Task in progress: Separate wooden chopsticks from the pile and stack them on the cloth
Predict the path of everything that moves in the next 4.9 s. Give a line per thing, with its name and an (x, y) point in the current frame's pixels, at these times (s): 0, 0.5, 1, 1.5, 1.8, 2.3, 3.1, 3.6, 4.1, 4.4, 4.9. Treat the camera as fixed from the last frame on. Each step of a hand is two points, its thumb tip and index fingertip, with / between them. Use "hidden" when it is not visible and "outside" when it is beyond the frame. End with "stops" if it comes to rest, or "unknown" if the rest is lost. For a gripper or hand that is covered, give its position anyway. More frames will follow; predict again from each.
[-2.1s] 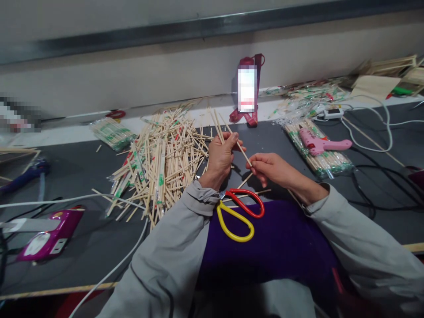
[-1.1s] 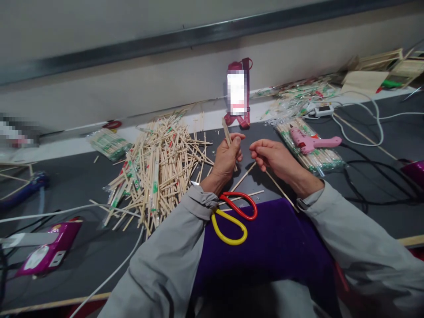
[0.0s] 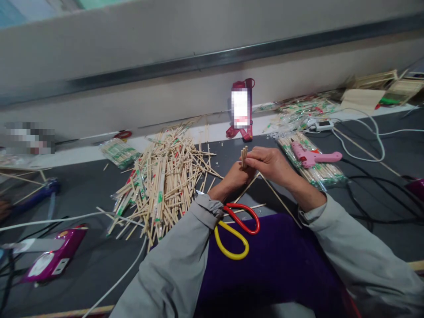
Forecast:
small bundle of wooden chopsticks: (244, 162) (239, 164) (246, 175) (237, 162) (241, 161) (228, 160) (246, 166) (244, 164) (240, 162) (242, 163) (243, 164)
long wooden chopstick: (246, 188) (246, 188) (244, 182) (242, 175) (249, 177) (237, 170) (252, 180) (250, 181) (252, 176) (252, 176) (254, 179)
wooden chopstick: (280, 201) (280, 201) (280, 201) (273, 189) (271, 187) (274, 201) (277, 204) stops
wooden chopstick: hidden (256, 153) (271, 185) (270, 187) (269, 190) (267, 200) stops
left hand: (260, 166)/(255, 172) (252, 161)/(259, 166) (248, 184)/(244, 186) (250, 173)/(249, 173) (263, 169)/(259, 171) (246, 159)/(243, 162) (260, 175)/(256, 176) (262, 172)/(257, 174) (263, 169)/(261, 171) (262, 169)/(256, 172) (265, 172)/(260, 175)
right hand: (245, 160)/(244, 170) (259, 146)/(255, 148) (265, 169)/(271, 178) (262, 171)/(265, 178) (264, 165)/(264, 171) (257, 181)/(263, 190) (264, 161)/(257, 159) (262, 157)/(257, 157) (261, 163)/(261, 167) (262, 158)/(256, 157) (263, 160)/(257, 160)

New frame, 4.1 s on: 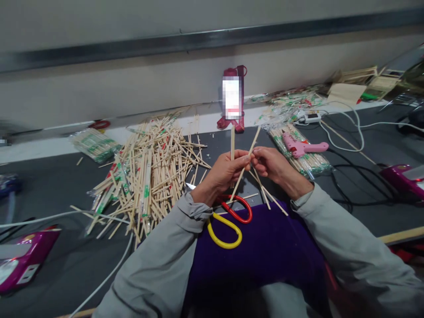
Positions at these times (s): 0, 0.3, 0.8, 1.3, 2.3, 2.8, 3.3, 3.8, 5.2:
long wooden chopstick: (245, 165) (245, 165) (247, 168) (250, 167) (246, 169) (248, 171) (251, 162) (248, 161) (261, 181)
left hand: (256, 158)/(254, 161) (254, 159)/(249, 163) (257, 162)/(252, 165) (258, 166)/(254, 168) (253, 165)/(251, 153) (256, 166)/(253, 151) (258, 165)/(254, 168) (253, 166)/(248, 169) (250, 160)/(250, 164)
right hand: (253, 153)/(253, 158) (254, 149)/(248, 148) (255, 151)/(249, 150) (255, 151)/(251, 154) (252, 160)/(249, 161) (250, 159)/(246, 161) (252, 157)/(251, 162) (249, 160)/(246, 161) (281, 109)/(279, 110)

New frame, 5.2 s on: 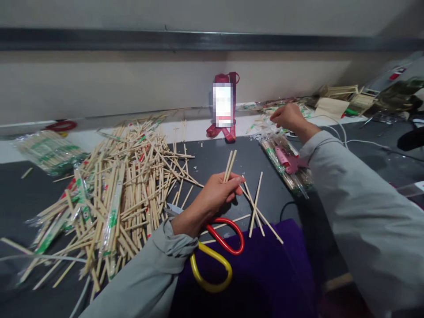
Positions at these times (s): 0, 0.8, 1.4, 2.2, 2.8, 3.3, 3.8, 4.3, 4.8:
small bundle of wooden chopsticks: (227, 174) (220, 176) (232, 171) (232, 154) (226, 183) (201, 203) (207, 187) (224, 205) (218, 199)
long wooden chopstick: (256, 204) (285, 218) (292, 221) stops
wooden chopstick: (261, 214) (276, 216) (278, 220) stops
wooden chopstick: (254, 208) (281, 218) (292, 228) stops
left hand: (244, 179)/(244, 182) (229, 171)/(237, 176) (233, 175)/(232, 179) (199, 190)/(197, 194) (214, 188)/(209, 190) (194, 201)/(187, 208) (204, 194)/(196, 200) (219, 214)/(212, 222) (215, 211)/(211, 220)
right hand: (274, 121)/(272, 122) (275, 212)/(272, 217) (244, 167)/(243, 169) (245, 162)/(245, 164) (238, 182)/(239, 189) (248, 173)/(247, 170) (240, 215)/(236, 215) (243, 214)/(241, 214) (244, 220)/(241, 222)

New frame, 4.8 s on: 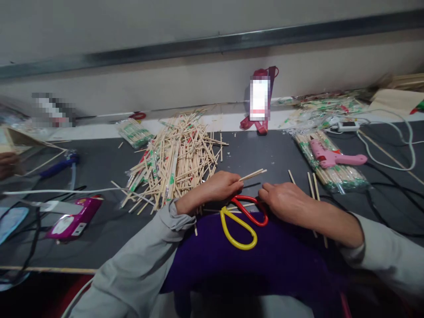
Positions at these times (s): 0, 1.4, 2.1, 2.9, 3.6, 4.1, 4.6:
small bundle of wooden chopsticks: (246, 177) (258, 161) (260, 161) (294, 190) (295, 192) (280, 171) (282, 178)
left hand: (243, 185)/(238, 193) (262, 169)/(267, 170) (262, 171)/(269, 173) (284, 198)/(293, 202) (285, 201)/(295, 209) (277, 186)/(289, 187) (284, 189)/(297, 195)
right hand: (269, 199)/(265, 202) (255, 152)/(257, 159) (258, 130)/(254, 142) (224, 175)/(224, 174) (228, 177)/(221, 178) (213, 170)/(209, 173) (210, 169)/(207, 172)

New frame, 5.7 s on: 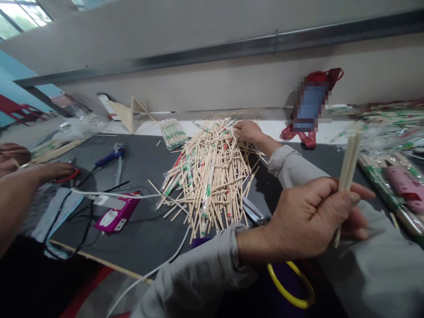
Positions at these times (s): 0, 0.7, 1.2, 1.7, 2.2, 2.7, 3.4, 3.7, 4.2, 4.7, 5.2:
small bundle of wooden chopsticks: (346, 181) (294, 162) (243, 141) (243, 149) (250, 153) (260, 159) (291, 169) (279, 159) (317, 172) (318, 172) (330, 192)
pale wooden chopstick: hidden (241, 103) (240, 111) (262, 129) (298, 153) (325, 170) (334, 274) outside (379, 266) (366, 247) (346, 222)
left hand: (361, 195)/(375, 200) (303, 156)/(307, 161) (245, 135)/(250, 137) (242, 138)/(247, 141) (246, 142)/(250, 143) (258, 150)/(263, 150) (294, 161)/(298, 164) (280, 151)/(284, 153) (327, 182)/(329, 179) (327, 178)/(327, 177) (350, 194)/(342, 196)
right hand: (239, 131)/(236, 133) (258, 101)/(253, 103) (243, 111)/(243, 121) (261, 106)/(258, 121) (294, 124)/(299, 129) (312, 137)/(317, 145) (302, 196)/(306, 206) (302, 211)/(309, 227) (359, 180)/(346, 197) (358, 178)/(338, 183) (364, 172)/(348, 169)

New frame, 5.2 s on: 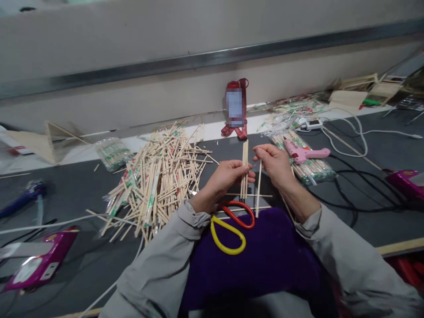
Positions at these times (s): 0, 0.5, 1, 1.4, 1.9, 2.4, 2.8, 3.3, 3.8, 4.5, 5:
small bundle of wooden chopsticks: (244, 170) (249, 171) (239, 163) (244, 162) (248, 163) (240, 165) (240, 161) (241, 162) (240, 162) (230, 159) (229, 162)
pale wooden chopstick: (258, 187) (254, 176) (247, 160) hidden hidden hidden hidden hidden hidden hidden hidden
left hand: (253, 167)/(252, 170) (257, 173)/(258, 174) (244, 167)/(245, 170) (243, 170)/(244, 173) (245, 172)/(246, 177) (244, 168)/(245, 173) (244, 164)/(247, 166) (245, 167)/(247, 172) (243, 167)/(246, 170) (235, 157)/(235, 157) (232, 158)/(234, 158)
right hand: (257, 150)/(254, 151) (262, 145)/(257, 144) (258, 145)/(257, 148) (259, 148)/(258, 151) (263, 147)/(263, 157) (250, 164)/(256, 171) (247, 157)/(240, 157) (243, 160)/(244, 170) (241, 160)/(243, 170) (243, 170)/(244, 177) (242, 180)/(245, 182)

